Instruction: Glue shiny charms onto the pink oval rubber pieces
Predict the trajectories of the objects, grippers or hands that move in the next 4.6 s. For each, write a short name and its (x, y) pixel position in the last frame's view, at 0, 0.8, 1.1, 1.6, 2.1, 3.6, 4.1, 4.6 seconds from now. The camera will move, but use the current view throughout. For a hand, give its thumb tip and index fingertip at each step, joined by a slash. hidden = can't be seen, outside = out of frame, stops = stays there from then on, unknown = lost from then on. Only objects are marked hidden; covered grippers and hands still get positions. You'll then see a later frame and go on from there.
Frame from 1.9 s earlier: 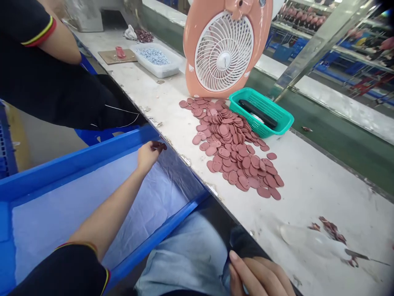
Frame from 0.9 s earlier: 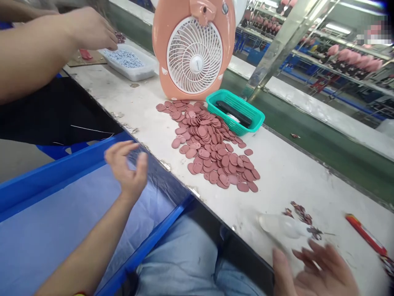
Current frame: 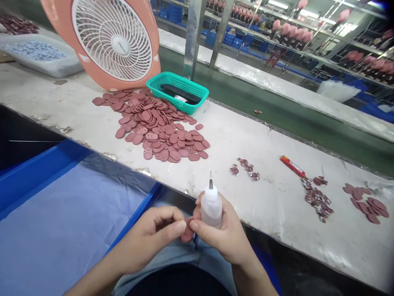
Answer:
clear plastic glue bottle: (211, 208) (270, 240) (253, 257) (247, 255) (248, 254) (228, 139) (228, 142) (228, 142)
pink oval rubber piece: (188, 229) (185, 219) (185, 222) (185, 223) (185, 223) hidden hidden (185, 204)
shiny charm: hidden hidden hidden (214, 102) (214, 102) (214, 102) (260, 99) (291, 117)
left hand: (188, 223)/(186, 239) (182, 222)/(187, 209) (183, 226)/(188, 210) stops
right hand: (189, 224)/(197, 209) (281, 256)/(255, 219) (258, 276)/(240, 234) (251, 266)/(236, 232) (251, 267)/(236, 231) (219, 148)/(223, 139) (261, 92)/(255, 97) (280, 120)/(276, 121)

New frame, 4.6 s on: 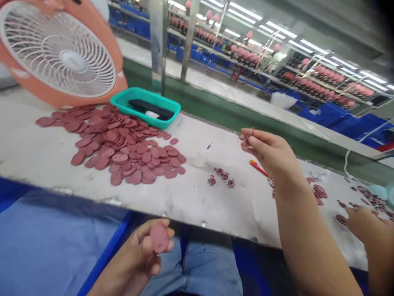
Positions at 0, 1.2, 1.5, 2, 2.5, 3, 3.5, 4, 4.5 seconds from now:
pink oval rubber piece: (159, 238) (178, 276) (175, 275) (173, 273) (174, 292) outside (184, 280) (179, 279) (179, 271)
shiny charm: (244, 137) outside (177, 294) (169, 292) hidden hidden (189, 292) (181, 283) (179, 279)
left hand: (151, 237)/(160, 224) (176, 271)/(185, 271) (173, 268)/(185, 271) (172, 267)/(179, 268) (176, 287)/(183, 284) outside (184, 272)/(191, 279) (177, 276)/(184, 270) (172, 261)/(192, 258)
right hand: (240, 135)/(238, 135) (191, 287)/(187, 287) (189, 284)/(184, 280) (183, 285)/(178, 282) outside outside outside/(192, 292) outside/(182, 260) (189, 286)/(184, 275)

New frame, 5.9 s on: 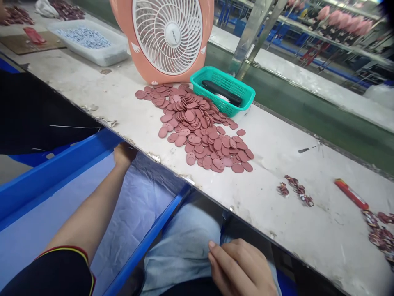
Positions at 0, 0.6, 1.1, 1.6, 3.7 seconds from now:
clear plastic glue bottle: (281, 158) (281, 158) (281, 158) (291, 225) outside
pink oval rubber piece: hidden hidden hidden (238, 239) (273, 263)
right hand: (216, 250)/(211, 247) (309, 184)/(349, 171) (278, 174)/(282, 153) (282, 221)/(263, 212) outside

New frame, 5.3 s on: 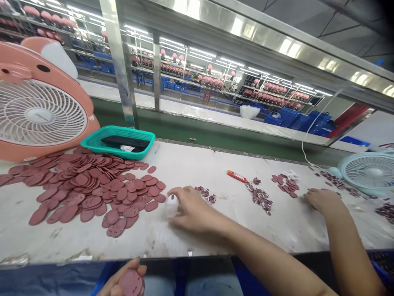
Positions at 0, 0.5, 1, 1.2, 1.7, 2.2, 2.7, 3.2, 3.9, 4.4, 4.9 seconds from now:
pink oval rubber piece: hidden hidden (132, 286) outside outside outside outside outside outside outside outside
shiny charm: (193, 139) (197, 140) (204, 148) (151, 274) outside outside outside outside outside outside outside
right hand: (173, 224)/(169, 194) (194, 139)/(197, 137) (204, 150)/(201, 150) (174, 276)/(167, 269) outside outside outside outside outside outside outside

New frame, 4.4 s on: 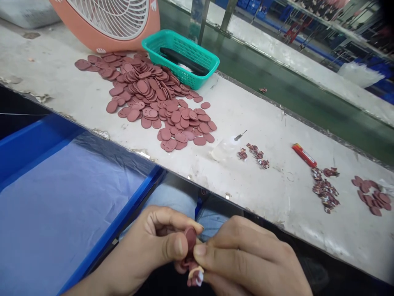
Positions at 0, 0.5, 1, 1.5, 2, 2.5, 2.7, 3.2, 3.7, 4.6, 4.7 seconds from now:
pink oval rubber piece: (189, 245) (189, 227) (153, 203) (138, 203) (150, 232) (174, 235) (177, 233) (181, 226) (181, 224) (177, 231) (177, 233)
shiny charm: (196, 275) (197, 231) (184, 186) (182, 185) (196, 223) (188, 230) (186, 232) (189, 226) (188, 225) (184, 236) (184, 239)
left hand: (196, 241)/(201, 233) (189, 209)/(199, 228) (156, 188)/(162, 191) (143, 190)/(149, 193) (145, 224)/(164, 216) (174, 219)/(189, 232) (175, 218)/(189, 232) (182, 211)/(196, 225) (181, 207)/(193, 225) (181, 214)/(191, 222) (180, 217)/(191, 224)
right hand: (201, 277)/(192, 261) (193, 259)/(197, 223) (205, 214)/(199, 213) (175, 188)/(179, 180) (195, 228)/(189, 220) (188, 242)/(184, 231) (189, 242)/(184, 233) (188, 235)/(186, 231) (192, 233)/(185, 229) (192, 240)/(180, 239) (193, 242)/(179, 240)

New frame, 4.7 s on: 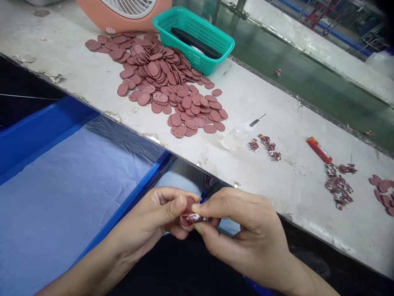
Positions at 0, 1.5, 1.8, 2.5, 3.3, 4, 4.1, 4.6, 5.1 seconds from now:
pink oval rubber piece: (188, 212) (183, 264) (180, 265) (179, 227) (170, 202) (171, 200) (170, 200) (173, 194) (167, 197)
shiny charm: (196, 218) hidden hidden (181, 256) (174, 201) (172, 196) (172, 195) (169, 195) (165, 195)
left hand: (192, 197)/(201, 207) outside/(199, 255) (186, 293)/(198, 259) (178, 239)/(191, 221) (171, 191)/(176, 198) (172, 186)/(175, 196) (173, 186)/(174, 196) (175, 183)/(171, 193) (168, 184)/(170, 193)

